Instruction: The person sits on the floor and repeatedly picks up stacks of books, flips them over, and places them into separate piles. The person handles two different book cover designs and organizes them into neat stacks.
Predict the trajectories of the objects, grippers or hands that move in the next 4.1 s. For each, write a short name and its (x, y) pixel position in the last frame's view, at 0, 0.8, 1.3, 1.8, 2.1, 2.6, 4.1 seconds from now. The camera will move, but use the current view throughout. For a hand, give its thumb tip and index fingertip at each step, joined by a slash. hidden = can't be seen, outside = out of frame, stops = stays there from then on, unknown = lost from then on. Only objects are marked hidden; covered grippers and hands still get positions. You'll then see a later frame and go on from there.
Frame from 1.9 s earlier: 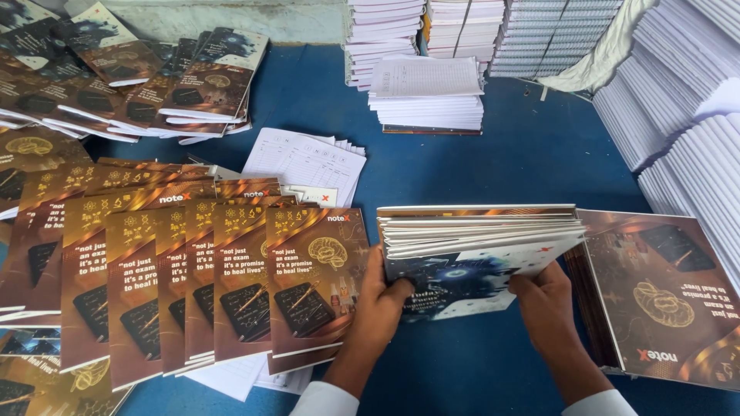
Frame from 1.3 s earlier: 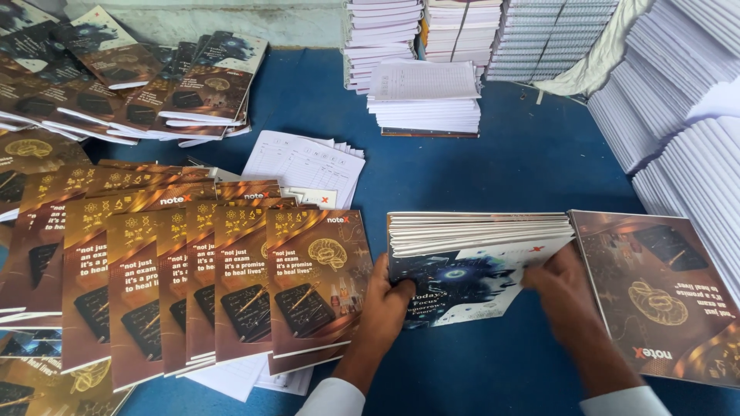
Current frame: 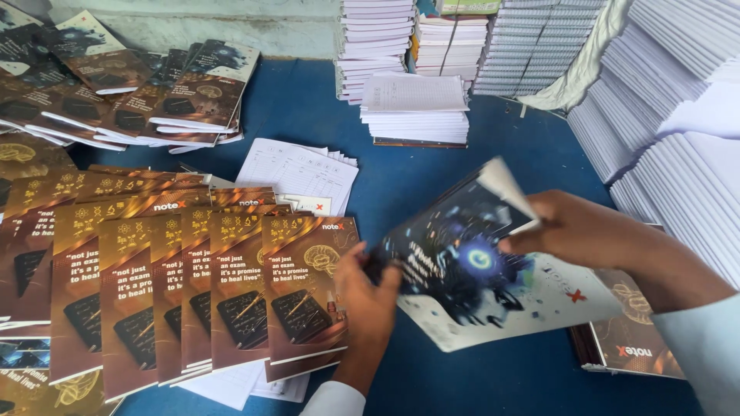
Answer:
stack of blue-and-white notebooks: (491, 263) (452, 284) (438, 270) (623, 265) (647, 288) (650, 297) (621, 297)
left hand: (393, 266)/(363, 243) (426, 287)/(429, 285) (416, 282)/(415, 279) (582, 261)/(579, 258) (617, 275)/(609, 272) (618, 278)/(602, 285) (276, 286)/(212, 275)
right hand: (499, 250)/(497, 244) (501, 299)/(491, 302) (569, 311)/(495, 295) (508, 327)/(484, 322) (497, 335)/(475, 330) (508, 318)/(466, 328) (507, 320)/(469, 330)

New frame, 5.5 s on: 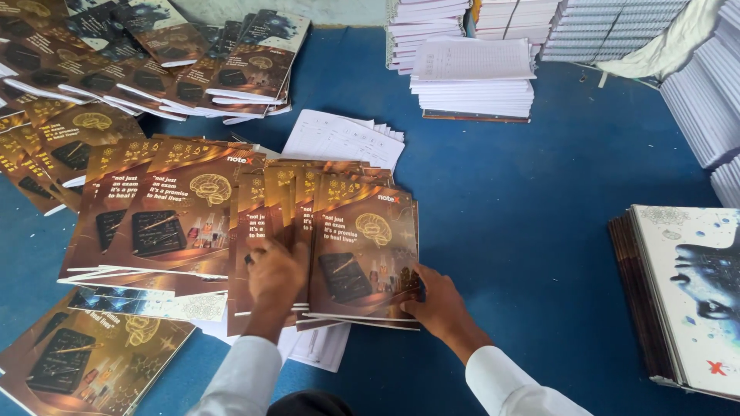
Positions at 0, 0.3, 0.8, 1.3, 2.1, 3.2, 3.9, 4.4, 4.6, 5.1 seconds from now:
stack of brown noteX notebooks: (330, 252) (330, 251) (340, 247) (355, 245) (478, 223) (484, 256) (508, 261) (496, 266) stops
left hand: (303, 244)/(263, 243) (326, 240)/(275, 235) (307, 232)/(246, 243) (337, 246)/(296, 236) (430, 253)/(414, 224) (431, 282)/(410, 220) (473, 287)/(425, 207) (466, 283)/(431, 226) (468, 267)/(432, 228) (439, 282)/(423, 227)
right hand: (402, 305)/(414, 262) (404, 305)/(416, 263) (403, 306)/(414, 267) (405, 306)/(415, 267) (525, 261)/(523, 245) (550, 272)/(544, 247) (579, 267)/(574, 241) (571, 273)/(563, 238) (569, 265)/(567, 238) (567, 265)/(560, 241)

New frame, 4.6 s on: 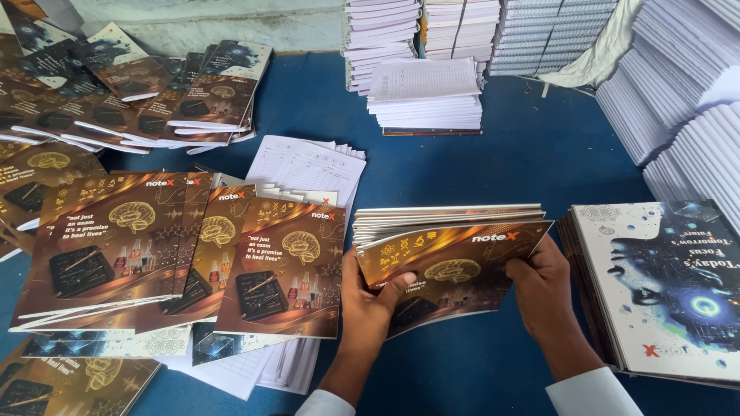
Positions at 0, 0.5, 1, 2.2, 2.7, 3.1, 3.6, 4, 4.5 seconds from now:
stack of brown noteX notebooks: (449, 266) (450, 267) (448, 266) (444, 265) (452, 305) (453, 268) (630, 258) (659, 290) (663, 292)
left hand: (413, 274)/(380, 240) (393, 291)/(375, 240) (411, 281)/(393, 243) (402, 292)/(398, 275) (412, 297)/(415, 281) (416, 269)/(417, 255) (584, 244)/(580, 239) (644, 262)/(627, 258) (640, 265)/(585, 257)
right hand: (510, 265)/(505, 240) (509, 265)/(501, 243) (504, 276)/(495, 258) (497, 274)/(491, 251) (519, 286)/(495, 269) (513, 303)/(509, 293) (487, 314)/(488, 303) stops

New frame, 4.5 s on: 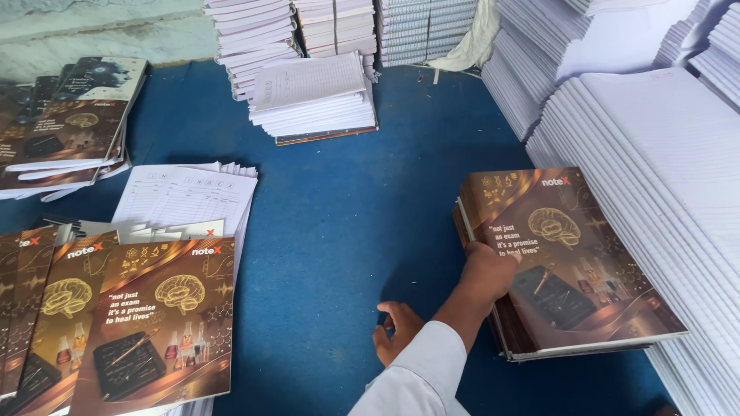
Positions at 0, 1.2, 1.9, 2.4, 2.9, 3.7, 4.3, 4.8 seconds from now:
stack of brown noteX notebooks: (569, 260) (558, 245) stops
stack of brown noteX notebooks: (104, 321) (104, 321) (104, 321) (52, 320) (19, 316) (27, 313) (24, 316) (30, 317)
left hand: (518, 255)/(476, 252) (262, 309)/(255, 303) (173, 338)/(172, 347) (61, 336)/(61, 334) (5, 358)/outside outside outside outside
right hand: (383, 332)/(388, 316) (370, 343)/(377, 317) (228, 328)/(243, 328) (204, 325)/(234, 312) (122, 324)/(150, 299) (109, 293)/(155, 286) (89, 302)/(118, 297) (93, 305)/(118, 304)

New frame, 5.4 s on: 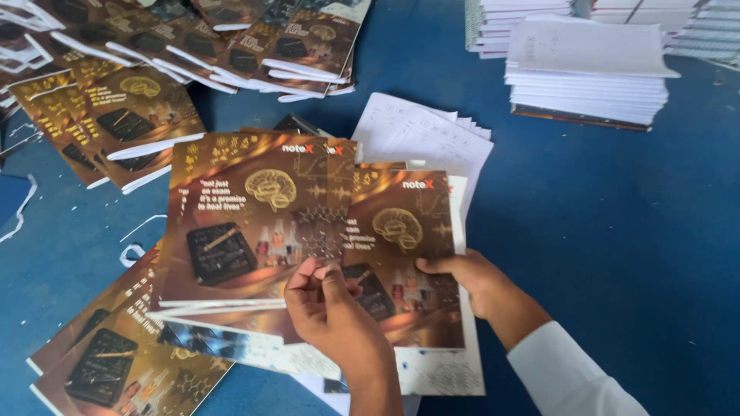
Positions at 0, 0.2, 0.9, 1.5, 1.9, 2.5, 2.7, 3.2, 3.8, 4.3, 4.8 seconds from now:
stack of brown noteX notebooks: (306, 237) (337, 253) (433, 278) (472, 301) (534, 329) (603, 346) (608, 348) (653, 351) outside outside outside
fanned blue-and-white notebooks: (318, 358) (347, 374) (428, 403) (418, 305) stops
left hand: (329, 269)/(315, 262) (333, 270)/(318, 262) (356, 284)/(271, 278) (405, 311)/(331, 287) (458, 324)/(389, 285) (531, 323)/(460, 303) (549, 327)/(478, 310) (568, 344)/(538, 299) (686, 362)/(653, 302) outside/(683, 296) (702, 400)/(681, 329)
right hand: (419, 263)/(424, 262) (455, 279)/(455, 274) (545, 308)/(536, 303) (568, 318)/(584, 311) (588, 336)/(622, 326) (598, 363)/(633, 330) (596, 365)/(627, 328) (629, 349)/(669, 326) outside outside outside

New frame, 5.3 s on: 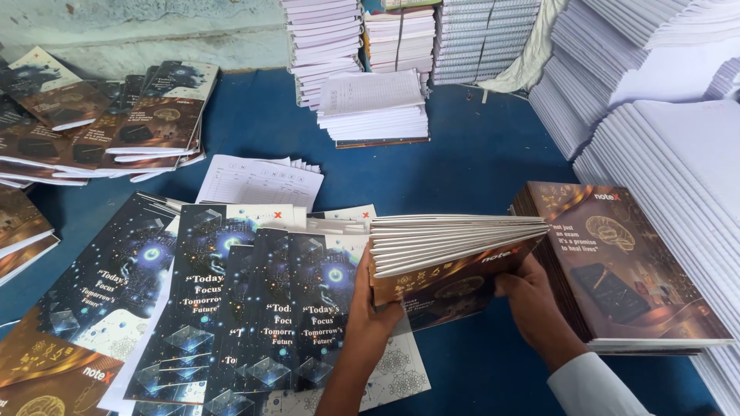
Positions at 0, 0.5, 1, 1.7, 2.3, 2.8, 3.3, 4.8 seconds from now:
stack of brown noteX notebooks: (451, 269) (450, 267) (449, 278) (414, 285) (436, 267) (427, 239) (446, 206) (648, 257)
left hand: (401, 307)/(372, 244) (399, 310)/(383, 258) (391, 295)/(391, 277) (376, 293)/(368, 291) (337, 275)/(301, 256) (381, 264)/(387, 259) (400, 223)/(399, 211) (578, 239)/(547, 259)
right hand: (500, 283)/(490, 269) (491, 289)/(483, 263) (494, 288)/(484, 273) (465, 324)/(462, 258) (490, 278)/(493, 275) (482, 254)/(474, 251) (473, 303)/(454, 287) (449, 329)/(449, 330)

